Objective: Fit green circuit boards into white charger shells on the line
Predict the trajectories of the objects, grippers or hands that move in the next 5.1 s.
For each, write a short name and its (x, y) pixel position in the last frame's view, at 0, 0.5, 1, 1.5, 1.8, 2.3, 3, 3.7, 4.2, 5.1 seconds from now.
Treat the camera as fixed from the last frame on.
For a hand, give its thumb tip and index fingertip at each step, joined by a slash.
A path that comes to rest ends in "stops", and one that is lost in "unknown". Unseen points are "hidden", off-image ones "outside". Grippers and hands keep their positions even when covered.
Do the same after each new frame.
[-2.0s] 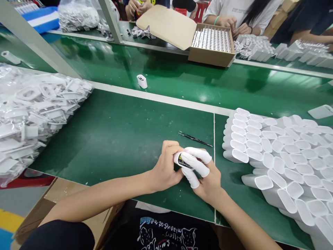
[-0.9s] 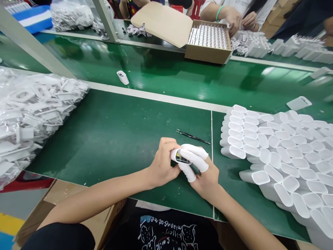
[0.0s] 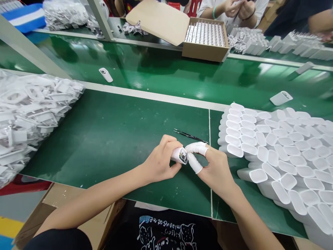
white charger shell with fitted circuit board: (180, 156) (179, 158) (181, 164) (181, 162) (181, 161) (180, 160) (179, 159) (173, 146) (173, 146) (175, 143)
left hand: (177, 155)/(184, 148) (174, 160)/(183, 152) (177, 163)/(187, 159) (178, 165)/(186, 158) (178, 164)/(186, 156) (178, 164)/(185, 155) (177, 162)/(183, 155) (177, 147)/(171, 139) (181, 141)/(179, 134) unknown
right hand: (192, 152)/(185, 154) (190, 156)/(186, 158) (187, 157)/(184, 162) (189, 156)/(182, 158) (189, 157)/(179, 157) (189, 157)/(179, 156) (185, 154)/(180, 155) (176, 150)/(171, 143) (172, 155)/(168, 147) (174, 143)/(174, 134)

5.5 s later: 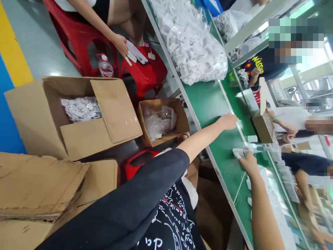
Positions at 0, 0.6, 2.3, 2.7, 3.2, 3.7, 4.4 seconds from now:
white charger shell with fitted circuit board: (239, 153) (237, 150) (240, 148) (240, 150) (239, 152) (260, 154) (266, 162)
left hand: (236, 127)/(235, 123) (231, 117)/(232, 121) (242, 133)/(240, 128) (246, 150)/(240, 147) (245, 150)/(238, 151) (249, 155)/(265, 150) (259, 159)/(282, 163)
right hand: (232, 146)/(236, 146) (231, 149)/(235, 144) (252, 156)/(252, 153) (242, 147)/(238, 145) (241, 147)/(237, 149) (270, 159)/(261, 156) (268, 164)/(264, 164)

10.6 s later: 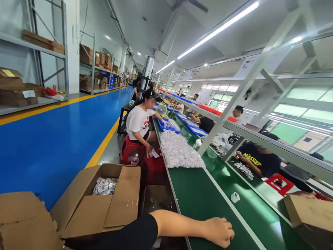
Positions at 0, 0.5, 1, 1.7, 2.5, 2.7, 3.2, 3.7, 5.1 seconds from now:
left hand: (229, 242)/(229, 239) outside outside outside outside outside outside outside outside

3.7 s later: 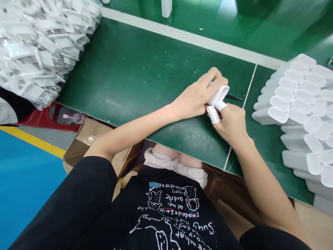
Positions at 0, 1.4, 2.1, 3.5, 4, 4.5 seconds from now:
white charger shell: (219, 96) (214, 94) (214, 93) (209, 94) (201, 69) (208, 66)
green circuit board: outside outside outside (247, 45) (214, 96) (207, 120)
left hand: (212, 94)/(223, 89) (206, 98)/(220, 93) (203, 99)/(221, 92) (202, 100)/(214, 91) (202, 79)/(205, 65) (216, 82)/(211, 57)
right hand: (208, 107)/(214, 118) (204, 105)/(207, 109) (213, 114)/(206, 112) (254, 24)/(261, 15) (214, 96)/(218, 90) (209, 127)/(205, 119)

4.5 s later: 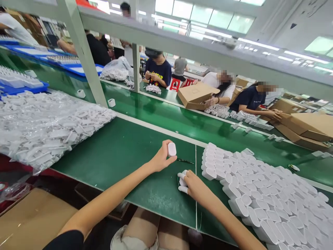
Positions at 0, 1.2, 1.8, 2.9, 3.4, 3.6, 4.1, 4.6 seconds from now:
white charger shell: (172, 149) (214, 151) (211, 151) (207, 143) (201, 144) (201, 146) (200, 151) (198, 147)
green circuit board: (181, 181) (244, 156) (247, 150) (214, 142) (207, 143) (205, 143) (205, 148) (203, 145)
left hand: (176, 157)/(172, 146) (211, 163)/(226, 135) (206, 156)/(223, 132) (214, 152)/(214, 128) (205, 148)/(205, 130) (206, 148)/(205, 133) (202, 149)/(199, 140) (203, 147)/(198, 138)
right hand: (180, 186)/(176, 180) (233, 174)/(234, 160) (214, 169)/(226, 153) (204, 152)/(216, 128) (199, 150)/(205, 138) (201, 151)/(201, 139) (201, 154)/(206, 145) (196, 152)/(202, 145)

